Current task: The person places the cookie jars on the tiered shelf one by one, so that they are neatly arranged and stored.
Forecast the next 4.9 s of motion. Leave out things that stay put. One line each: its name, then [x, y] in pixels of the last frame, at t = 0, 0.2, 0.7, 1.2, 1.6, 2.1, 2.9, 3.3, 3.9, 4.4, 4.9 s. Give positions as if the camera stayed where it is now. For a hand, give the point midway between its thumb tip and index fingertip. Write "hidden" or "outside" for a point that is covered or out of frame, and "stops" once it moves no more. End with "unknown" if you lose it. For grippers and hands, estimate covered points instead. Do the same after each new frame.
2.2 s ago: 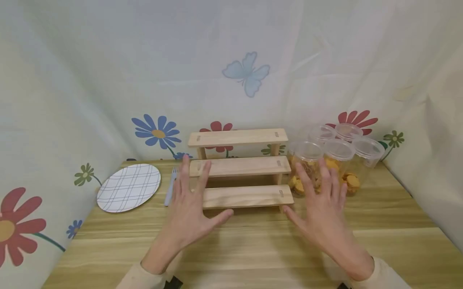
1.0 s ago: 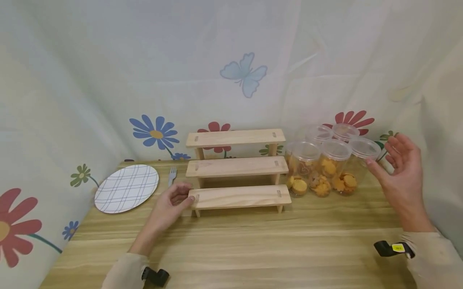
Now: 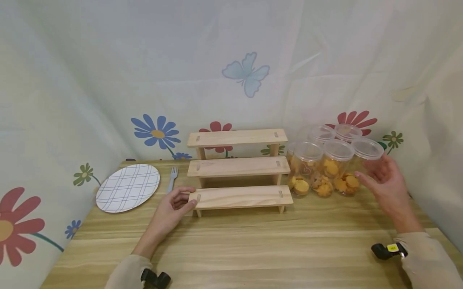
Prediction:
clear plastic cookie jar: [357, 166] [358, 166] [358, 167] [359, 168] [364, 162] [381, 151] [391, 107] [361, 95] [288, 95] [240, 101] [213, 110]
right hand: [357, 161] [351, 166] [345, 171] [347, 172] [353, 168] [369, 157] [374, 117] [345, 105] [278, 102] [236, 109] [211, 113]

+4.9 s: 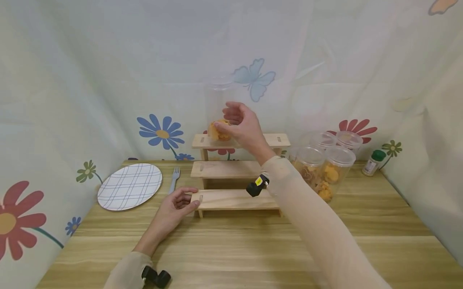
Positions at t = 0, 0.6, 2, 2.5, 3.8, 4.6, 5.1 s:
clear plastic cookie jar: [220, 112] [206, 114] stops
right hand: [217, 115] [205, 118] [245, 122] [294, 124] [339, 161] [324, 175] [322, 178]

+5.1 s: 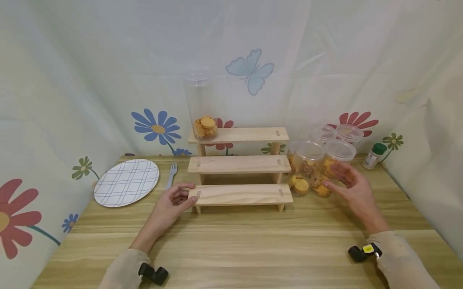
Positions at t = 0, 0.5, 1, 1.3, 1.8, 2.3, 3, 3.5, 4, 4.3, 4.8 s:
clear plastic cookie jar: [331, 168] [333, 167] [343, 157] [349, 150] [366, 128] [363, 104] [310, 90] [279, 94] [255, 99] [243, 106] [236, 108]
right hand: [321, 173] [324, 171] [333, 162] [340, 156] [354, 134] [349, 110] [299, 97] [272, 99] [248, 104] [239, 109] [233, 111]

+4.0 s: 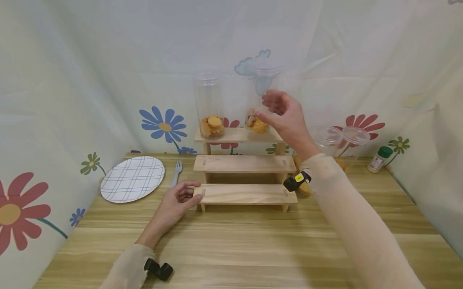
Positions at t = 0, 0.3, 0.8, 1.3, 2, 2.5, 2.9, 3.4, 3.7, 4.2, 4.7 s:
clear plastic cookie jar: [263, 100] [251, 106] [244, 107] stops
right hand: [256, 104] [246, 109] [240, 111] [241, 112] [258, 109] [284, 111] [307, 116] [323, 133] [319, 145] [312, 160] [307, 170]

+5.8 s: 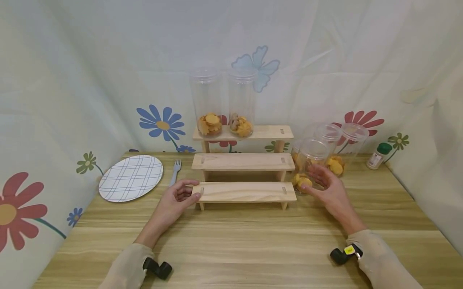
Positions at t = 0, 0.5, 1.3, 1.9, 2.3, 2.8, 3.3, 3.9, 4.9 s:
clear plastic cookie jar: [308, 166] [309, 167] [317, 159] [329, 144] [325, 133] [314, 110] [292, 101] [283, 102] [284, 103]
right hand: [299, 175] [298, 176] [306, 170] [317, 157] [313, 146] [301, 123] [283, 115] [276, 116] [277, 116]

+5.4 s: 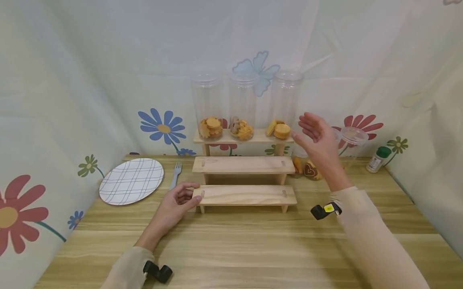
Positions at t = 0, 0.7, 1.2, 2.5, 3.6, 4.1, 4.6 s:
right hand: [292, 124] [320, 131] [347, 127] [348, 145] [336, 158] stops

